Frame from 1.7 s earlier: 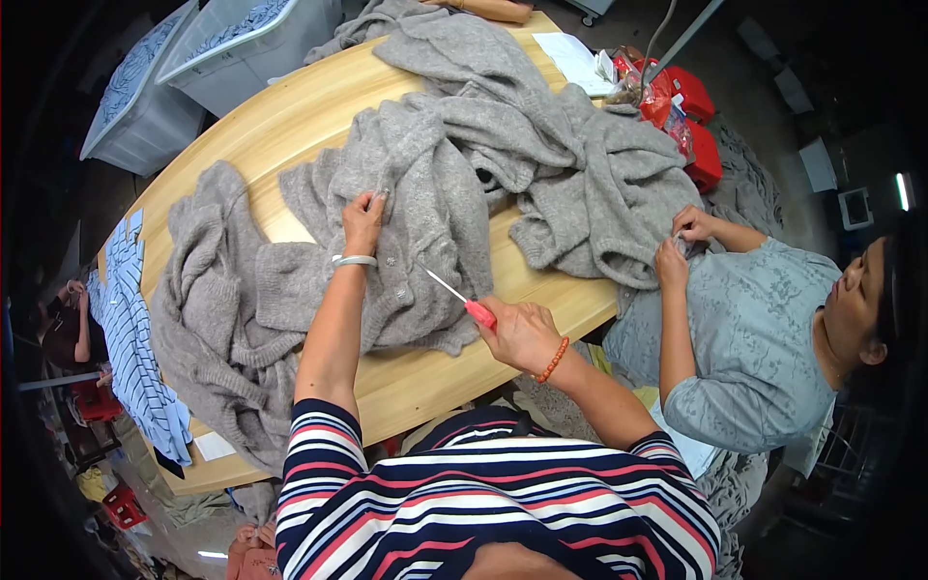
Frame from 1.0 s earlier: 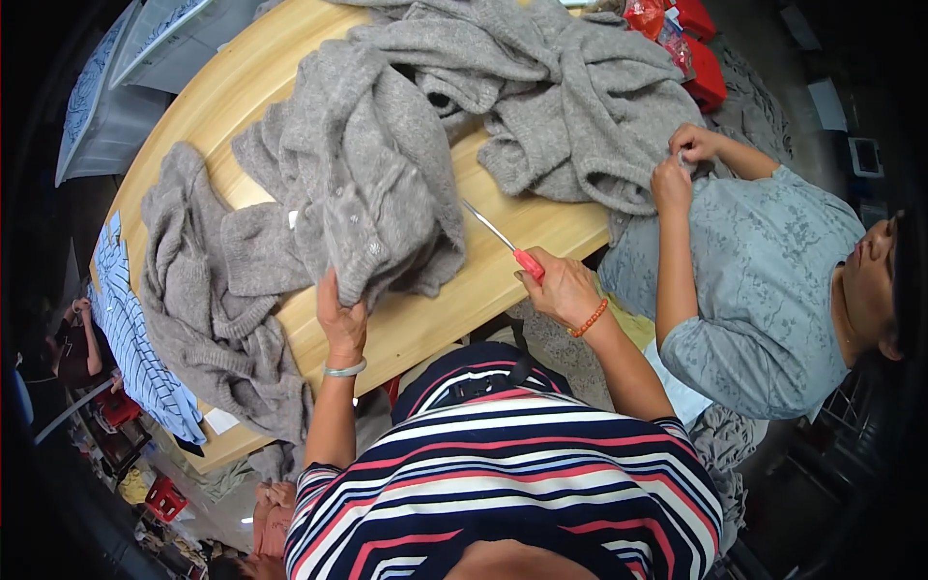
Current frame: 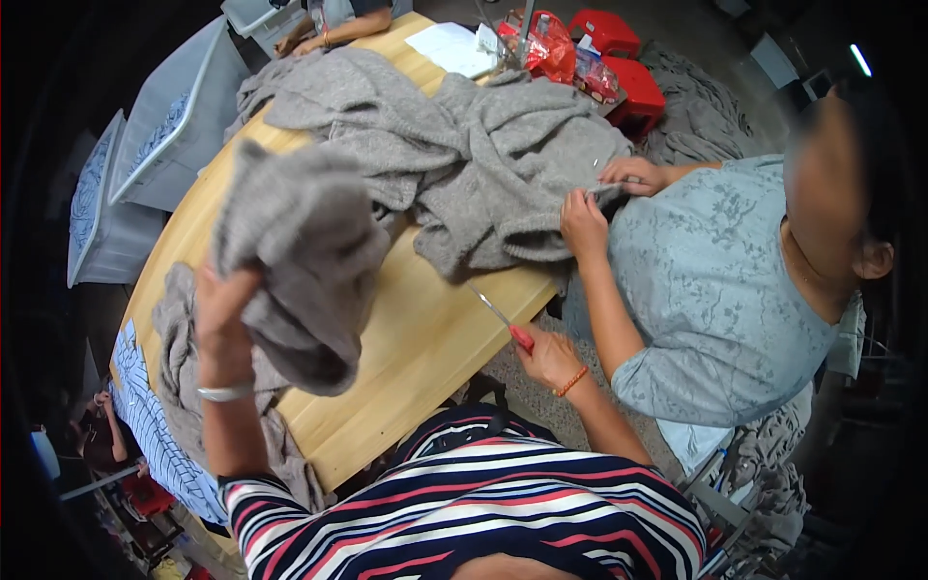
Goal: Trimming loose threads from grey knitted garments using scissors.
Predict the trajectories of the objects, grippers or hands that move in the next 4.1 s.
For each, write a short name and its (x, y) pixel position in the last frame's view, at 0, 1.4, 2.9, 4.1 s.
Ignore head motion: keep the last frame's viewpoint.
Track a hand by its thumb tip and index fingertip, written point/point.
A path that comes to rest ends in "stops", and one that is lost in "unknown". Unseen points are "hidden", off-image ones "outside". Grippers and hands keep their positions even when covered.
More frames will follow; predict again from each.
red-handled metal tool: (512, 328) (474, 342) (400, 352) (412, 376)
grey knitted cardigan: (297, 261) (484, 159) stops
grey knitted cardigan: hidden (304, 290) (321, 306) (311, 301)
left hand: (260, 278)/(265, 216) (364, 331)/(351, 321) (341, 310)/(348, 301) (342, 352)/(329, 338)
right hand: (514, 345)/(517, 333) (483, 356)/(483, 343) (420, 360)/(431, 352) (428, 384)/(429, 371)

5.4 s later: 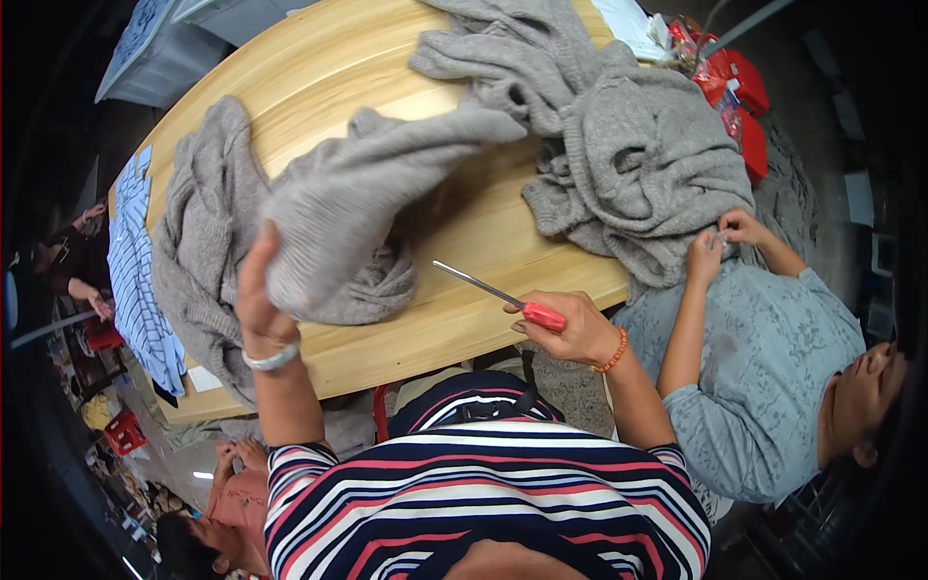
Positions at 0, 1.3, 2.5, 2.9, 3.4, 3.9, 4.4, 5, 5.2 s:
red-handled metal tool: (523, 307) (453, 277) (445, 284) (491, 296) (554, 263) (608, 233) (650, 209) (589, 274) (575, 267)
grey knitted cardigan: (355, 210) (375, 210) (376, 204) (381, 215) (382, 332) (636, 89) (676, 145) stops
grey knitted cardigan: (515, 36) (515, 36) (515, 36) (515, 36) (515, 36) (515, 36) (515, 36) (500, 36) (459, 72)
grey knitted cardigan: hidden hidden hidden hidden hidden hidden (504, 114) (461, 134) (399, 193)
left hand: (273, 214)/(303, 197) (346, 205)/(350, 198) (321, 233)/(317, 236) (341, 231)/(328, 231) (320, 385)/(294, 305) (447, 244)/(472, 126) (604, 163)/(596, 153) (432, 159)/(438, 157) (376, 235)/(380, 223)
right hand: (523, 326)/(516, 310) (464, 297)/(470, 283) (458, 303)/(467, 295) (493, 317)/(498, 302) (426, 366)/(419, 345) (704, 185)/(728, 159) (634, 222)/(643, 212) (582, 296)/(593, 270) (570, 289)/(578, 263)

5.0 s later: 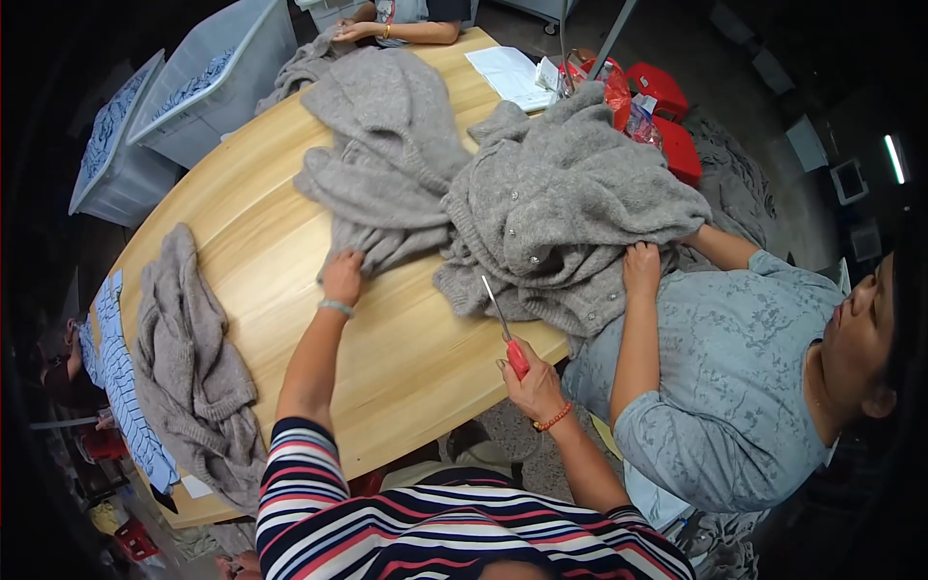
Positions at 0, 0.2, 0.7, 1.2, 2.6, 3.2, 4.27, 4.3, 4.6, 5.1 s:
red-handled metal tool: (509, 341) (493, 338) (472, 350) (469, 358) (382, 325) (370, 301) (356, 277) (355, 280) (407, 304) (452, 320)
grey knitted cardigan: (384, 138) (359, 180) (333, 245) (329, 238) (327, 233) (327, 220) (336, 221) (335, 223) (334, 233) (310, 272)
grey knitted cardigan: (370, 239) (327, 303) (279, 352) stops
left hand: (355, 266)/(361, 262) (321, 343)/(323, 332) (387, 360)/(388, 337) (361, 325)/(345, 314) (315, 265)/(314, 259) (309, 235)/(311, 234) (319, 246)/(318, 246) (318, 247)/(318, 246) (327, 265)/(319, 258) (182, 302)/(177, 288)
right hand: (506, 363)/(513, 336) (491, 361)/(495, 334) (475, 373)/(476, 346) (475, 381)/(476, 357) (395, 347)/(395, 326) (383, 323)/(387, 306) (372, 303)/(382, 292) (371, 302)/(380, 290) (416, 328)/(418, 310) (457, 346)/(460, 326)

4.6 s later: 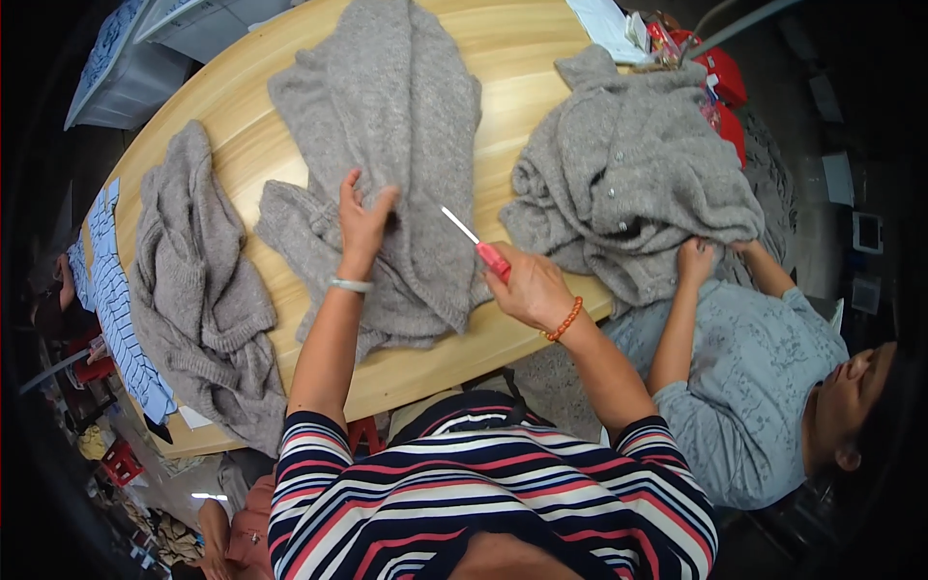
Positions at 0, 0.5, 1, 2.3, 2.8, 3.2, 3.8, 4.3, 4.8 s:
red-handled metal tool: (480, 245) (525, 269) (545, 285) (439, 334) (370, 350) (365, 337) (351, 322) (362, 288) (376, 275)
grey knitted cardigan: (389, 145) (360, 190) (373, 179) (310, 157) (303, 170) (306, 165) (309, 151) (314, 136) (320, 130)
left hand: (376, 181)/(365, 172) (192, 228)/(186, 209) (323, 260)/(311, 237) (283, 307)/(295, 308) (285, 305)/(281, 303) (281, 287)/(288, 274) (265, 286)/(257, 279) (276, 224)/(275, 220) (281, 219)/(284, 213)
right hand: (488, 274)/(490, 253) (527, 298)/(530, 277) (546, 311)/(552, 294) (454, 356)/(450, 332) (394, 366)/(399, 349) (383, 355)/(382, 335) (375, 340)/(377, 325) (382, 311)/(384, 291) (393, 299)/(397, 282)

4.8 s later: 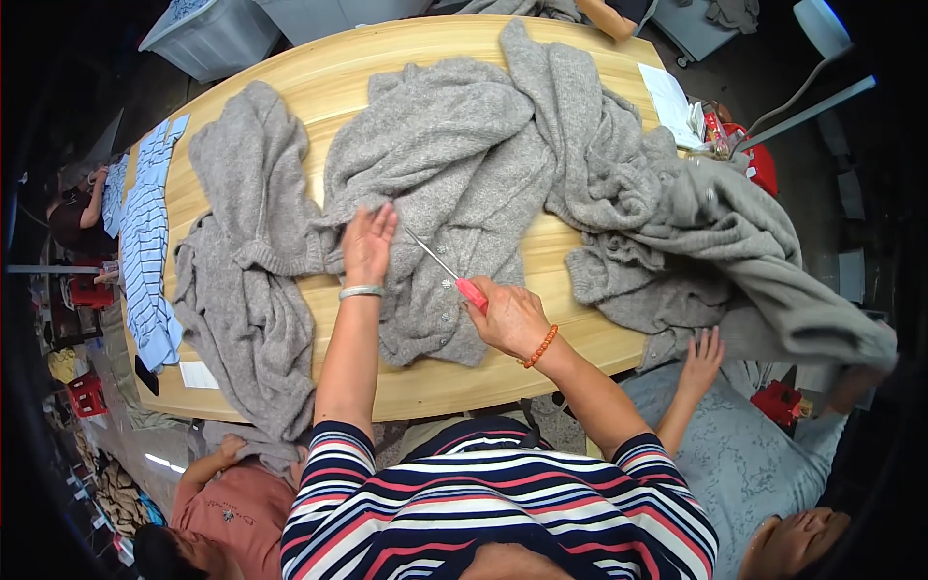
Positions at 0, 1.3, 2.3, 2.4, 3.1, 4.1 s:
red-handled metal tool: (460, 281) (518, 274) (490, 308) (489, 304) (486, 308) (511, 333)
grey knitted cardigan: (420, 138) (312, 174) (272, 180) stops
left hand: (366, 207)/(368, 203) (186, 175)/(186, 169) (458, 293)/(449, 256) (457, 293)/(450, 257) (457, 280)/(445, 246) (454, 293)/(450, 258)
right hand: (471, 306)/(477, 293) (518, 302)/(523, 284) (503, 332)/(513, 324) (502, 330)/(512, 323) (499, 332)/(510, 326) (516, 357)/(524, 347)

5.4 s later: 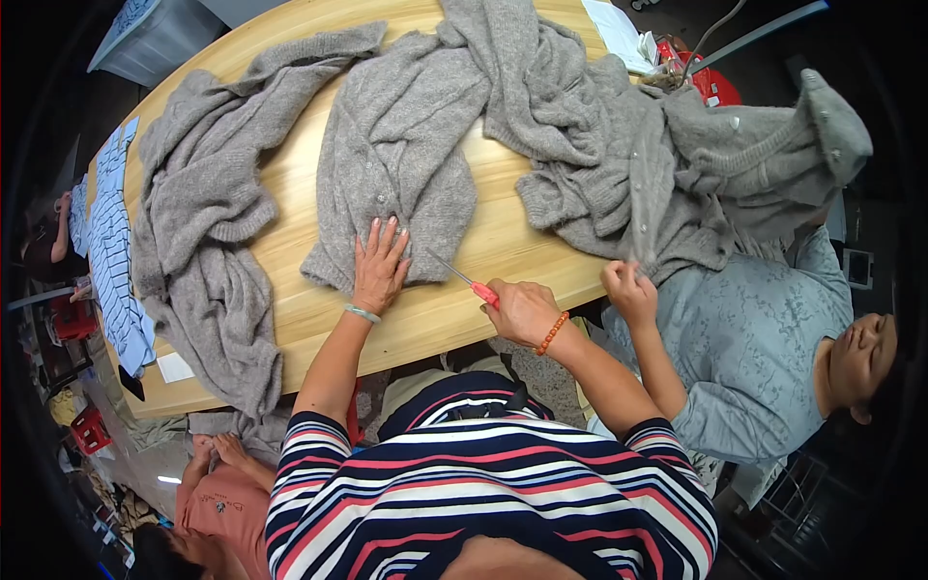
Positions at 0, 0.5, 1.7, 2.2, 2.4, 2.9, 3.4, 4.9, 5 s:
red-handled metal tool: (473, 284) (448, 272) (499, 262) (495, 274) (478, 284) (472, 325) (473, 294) (473, 244) (479, 243)
grey knitted cardigan: (402, 159) (402, 159) (346, 157) (361, 163) (363, 171) (364, 173) (366, 171) (379, 150) (379, 151)
left hand: (406, 261)/(406, 232) (406, 264)/(408, 232) (372, 249)/(353, 222) (392, 270)/(379, 252) (402, 270)/(403, 259) (393, 276)/(391, 269) (406, 242)/(402, 233) (406, 203)/(406, 198) (404, 204)/(405, 199)
right hand: (487, 307)/(498, 301) (464, 289)/(473, 279) (503, 285)/(511, 274) (500, 294)/(507, 281) (492, 304)/(498, 292) (490, 338)/(497, 327) (492, 312)/(497, 301) (492, 263)/(502, 259) (494, 265)/(504, 261)

